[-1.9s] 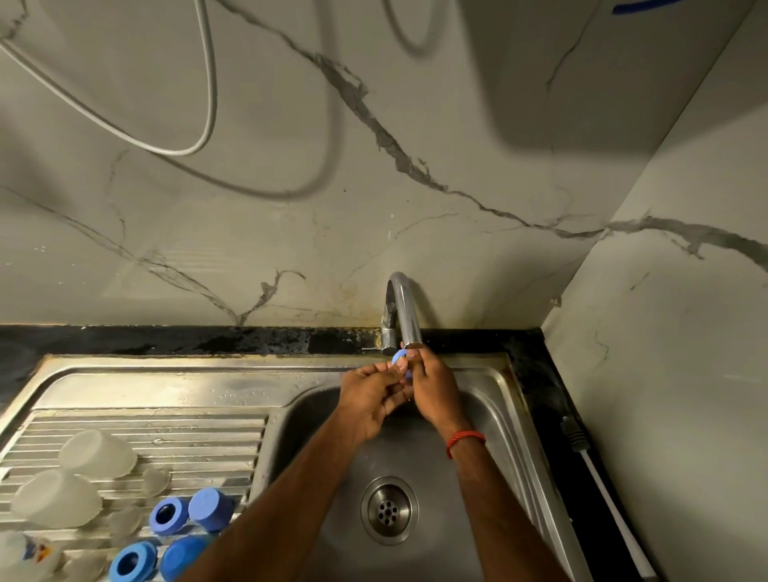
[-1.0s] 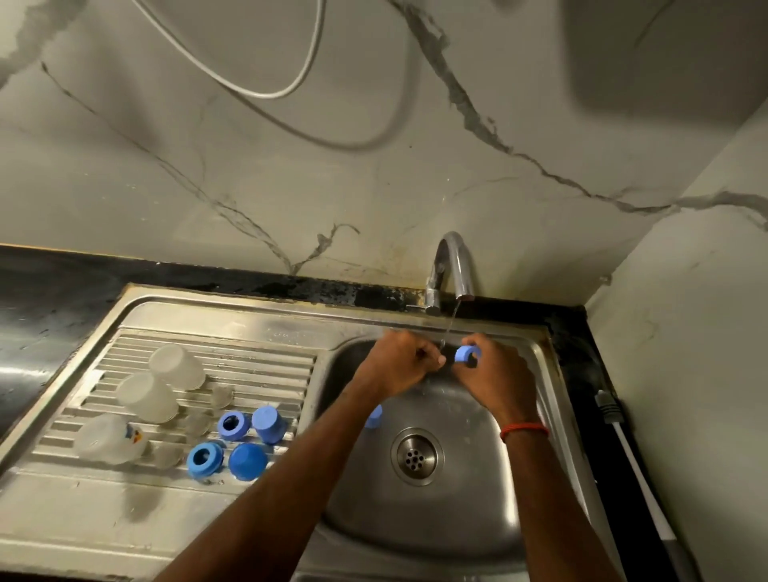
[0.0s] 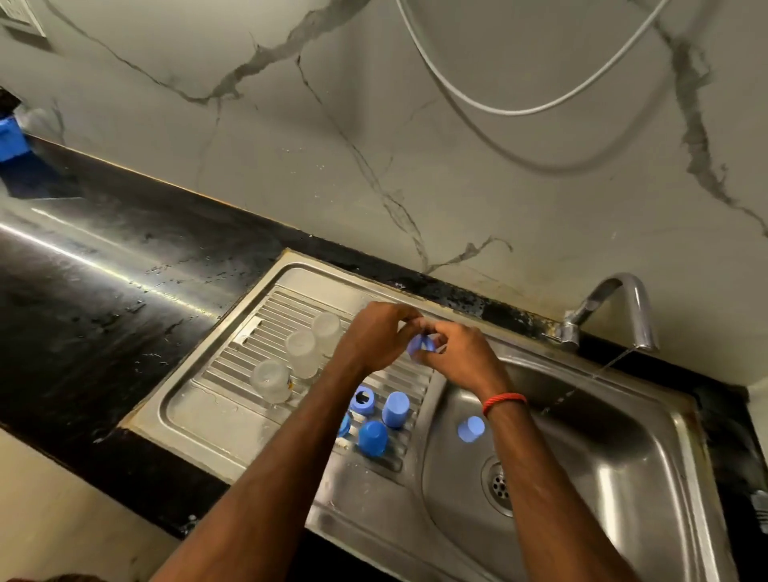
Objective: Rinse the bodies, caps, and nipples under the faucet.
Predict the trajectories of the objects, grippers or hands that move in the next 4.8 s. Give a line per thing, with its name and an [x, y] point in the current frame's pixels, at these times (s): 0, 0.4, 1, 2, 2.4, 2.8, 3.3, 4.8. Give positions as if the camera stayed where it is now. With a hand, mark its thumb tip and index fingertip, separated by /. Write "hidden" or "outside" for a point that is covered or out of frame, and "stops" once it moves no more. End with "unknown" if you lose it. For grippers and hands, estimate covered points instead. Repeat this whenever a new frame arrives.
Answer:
periwinkle screw ring: [421, 346] [389, 368] [385, 379] stops
periwinkle bottle cap: [472, 428] hidden hidden [468, 429] [484, 428] [567, 375] [584, 367] [594, 377]
left hand: [422, 318]/[422, 319] [380, 305]/[378, 303] [381, 302]/[378, 299] [497, 378]/[496, 375] [509, 384]/[507, 375] [562, 364]/[565, 371] [581, 363]/[589, 375] [568, 359]/[565, 371]
right hand: [410, 349]/[417, 334] [385, 378]/[387, 355] [386, 371]/[388, 347] [471, 422]/[468, 407] [483, 437]/[479, 421] [581, 378]/[583, 367] [605, 351]/[586, 362] [582, 389]/[596, 361]

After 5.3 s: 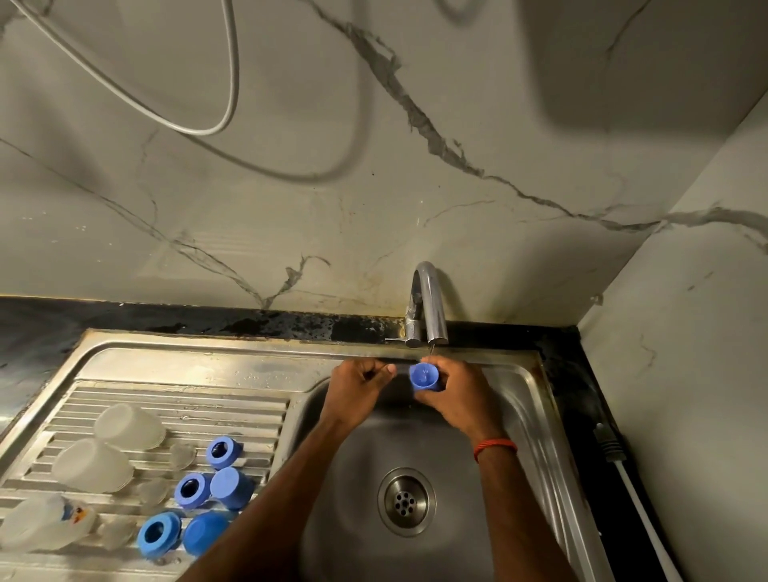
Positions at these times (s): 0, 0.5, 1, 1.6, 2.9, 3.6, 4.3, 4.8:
periwinkle bottle cap: [424, 377] [415, 366] [428, 378] [432, 367] [280, 428] [246, 447] stops
left hand: [392, 366]/[392, 379] [394, 363]/[398, 374] [413, 354]/[426, 377] [427, 370]/[435, 373] [241, 394]/[240, 375] [183, 398]/[182, 380] [338, 371]/[339, 351] [392, 341]/[403, 349]
right hand: [414, 393]/[423, 360] [407, 378]/[417, 350] [436, 353]/[418, 372] [435, 348]/[427, 355] [276, 447]/[268, 404] [250, 466]/[239, 417] [384, 382]/[398, 361] [428, 358]/[426, 347]

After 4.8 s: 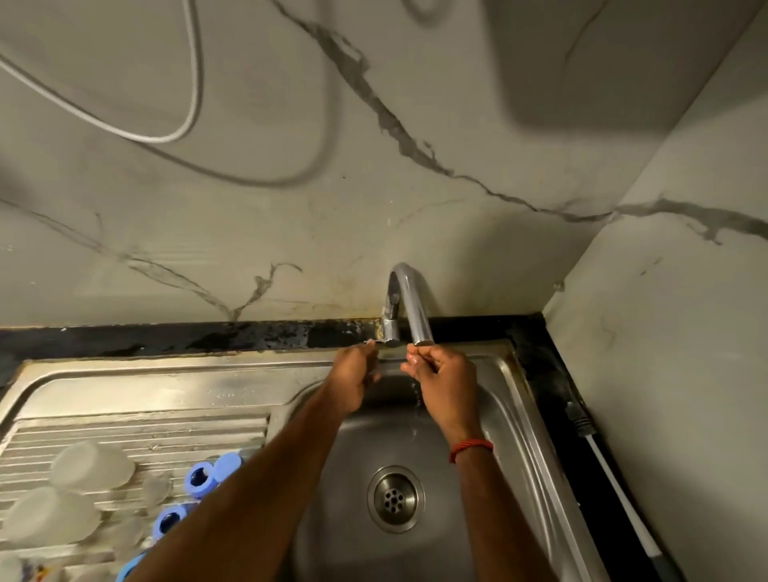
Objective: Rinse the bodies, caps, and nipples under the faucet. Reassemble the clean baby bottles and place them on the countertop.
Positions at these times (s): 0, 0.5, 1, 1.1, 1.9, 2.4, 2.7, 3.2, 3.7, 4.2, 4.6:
clear silicone nipple: [96, 575] [96, 575] [96, 575] [96, 575] [96, 575] [96, 575] [96, 575] [96, 575] [96, 575] outside [73, 546]
left hand: [373, 344]/[384, 351] [408, 352]/[403, 328] [391, 389]/[384, 358] [389, 458]/[385, 428] [376, 513]/[371, 433] [266, 562]/[255, 487] [168, 560]/[155, 493] outside/[124, 513] outside outside outside
right hand: [412, 359]/[409, 348] [421, 366]/[411, 355] [435, 376]/[426, 364] [417, 451]/[410, 435] [383, 490]/[397, 459] [269, 547]/[287, 503] [161, 558]/[178, 518] [189, 562]/[163, 505] outside/[59, 552] outside [19, 566]/[30, 566]

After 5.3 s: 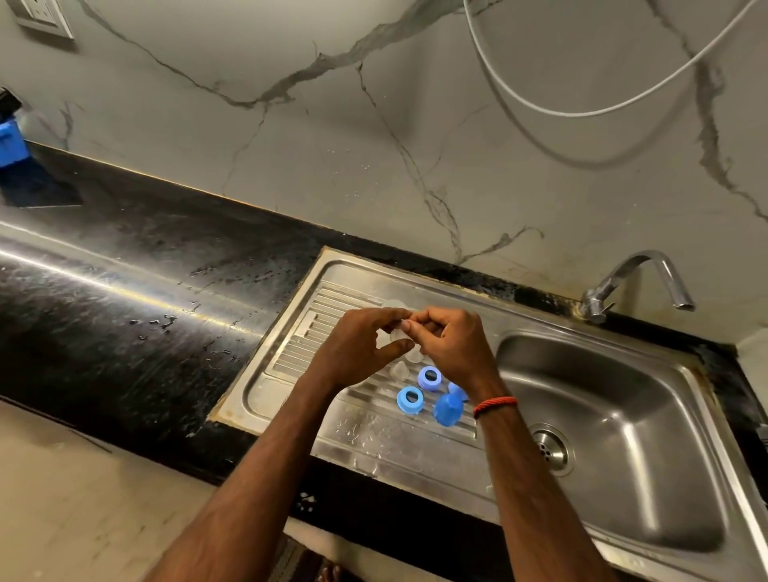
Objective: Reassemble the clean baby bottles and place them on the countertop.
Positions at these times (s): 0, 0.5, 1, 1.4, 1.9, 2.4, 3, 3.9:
clear silicone nipple: [402, 328] [379, 308] [382, 306] [378, 302] [404, 305] [429, 311] [423, 312] [402, 304]
sky blue screw ring: [410, 400] [409, 399] [403, 397] [400, 367] [416, 304] [418, 306] [415, 304] [398, 297]
left hand: [412, 339]/[412, 313] [392, 314]/[379, 284] [394, 314]/[381, 303] [391, 306]/[381, 298] [403, 293]/[412, 300] [400, 289]/[424, 298] [412, 301]/[421, 304] [380, 287]/[388, 293]
right hand: [404, 321]/[406, 321] [401, 397]/[415, 392] [410, 435]/[413, 417] [395, 374]/[403, 377] [405, 319]/[433, 294] [413, 319]/[432, 288] [427, 312]/[428, 305] [399, 315]/[405, 311]

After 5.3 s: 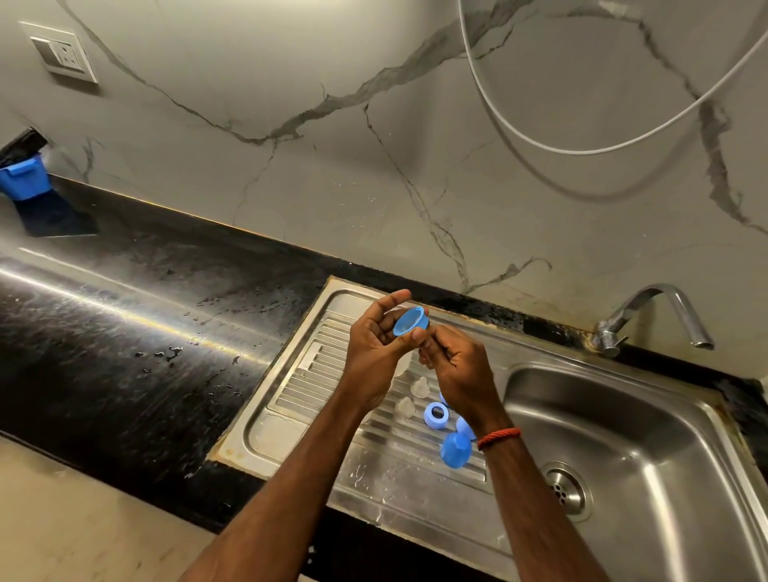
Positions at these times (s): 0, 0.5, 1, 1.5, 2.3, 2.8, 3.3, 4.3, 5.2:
clear silicone nipple: [418, 330] [425, 330] [416, 325] [421, 336] [430, 363] [427, 356] [435, 361] [445, 358] [445, 353]
sky blue screw ring: [410, 322] [421, 324] [411, 317] [418, 330] [413, 358] [409, 354] [415, 359] [425, 358] [424, 353]
clear printed baby bottle body: [358, 411] [358, 411] [358, 411] [358, 411] [351, 401] [350, 348] [380, 358] [396, 364] [391, 355]
left hand: [419, 329]/[404, 295] [437, 336]/[404, 317] [421, 327]/[399, 304] [426, 340]/[415, 302] [373, 406]/[359, 375] [331, 322]/[339, 329] [361, 327]/[375, 336] [384, 332]/[387, 339] [383, 326]/[382, 325]
right hand: [419, 333]/[416, 344] [441, 333]/[438, 330] [421, 336]/[413, 337] [449, 327]/[424, 321] [415, 366]/[422, 344] [408, 373]/[413, 338] [413, 379]/[417, 340] [417, 378]/[430, 326] [421, 354]/[426, 333]

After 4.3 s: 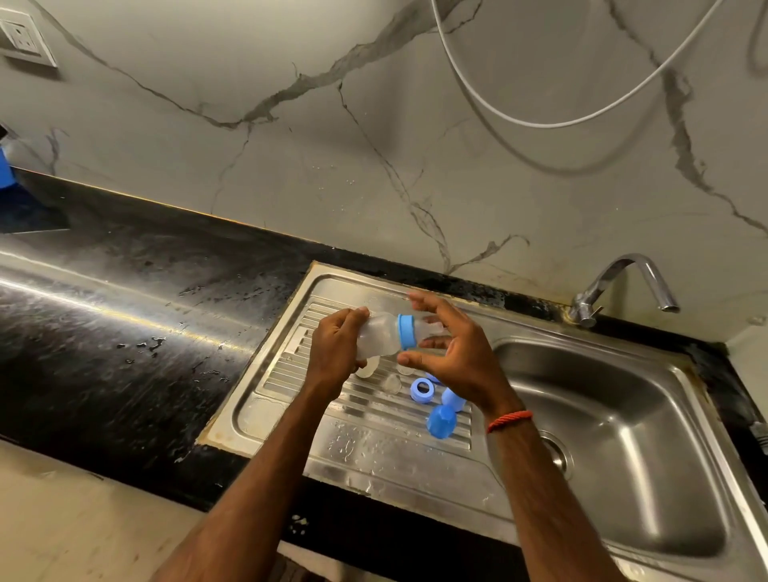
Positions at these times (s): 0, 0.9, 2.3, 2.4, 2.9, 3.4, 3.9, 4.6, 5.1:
clear silicone nipple: [426, 330] [425, 325] [420, 328] [421, 330] [420, 334] [408, 314] hidden hidden hidden
sky blue screw ring: [407, 331] [405, 326] [400, 327] [401, 330] [400, 332] [386, 317] [394, 326] [384, 323] [394, 299]
clear printed baby bottle body: [377, 336] [368, 325] [372, 326] [373, 328] [370, 332] [355, 321] [366, 328] [357, 324] [359, 310]
deep blue bottle cap: [442, 421] [442, 421] [438, 423] [437, 423] [424, 414] [441, 328] [414, 326] [405, 319] [408, 293]
left hand: [366, 308]/[369, 315] [363, 301]/[363, 301] [356, 297]/[356, 302] [357, 300]/[358, 305] [357, 301]/[358, 306] [337, 296]/[345, 300] [351, 296]/[357, 302] [343, 299]/[350, 305] [371, 296]/[362, 296]
right hand: [399, 350]/[410, 300] [402, 327]/[406, 307] [432, 425]/[443, 405] [430, 427]/[442, 408] [428, 403]/[426, 393] [448, 348]/[452, 315] [425, 348]/[427, 314] [411, 334]/[413, 298] [415, 294]/[412, 274]

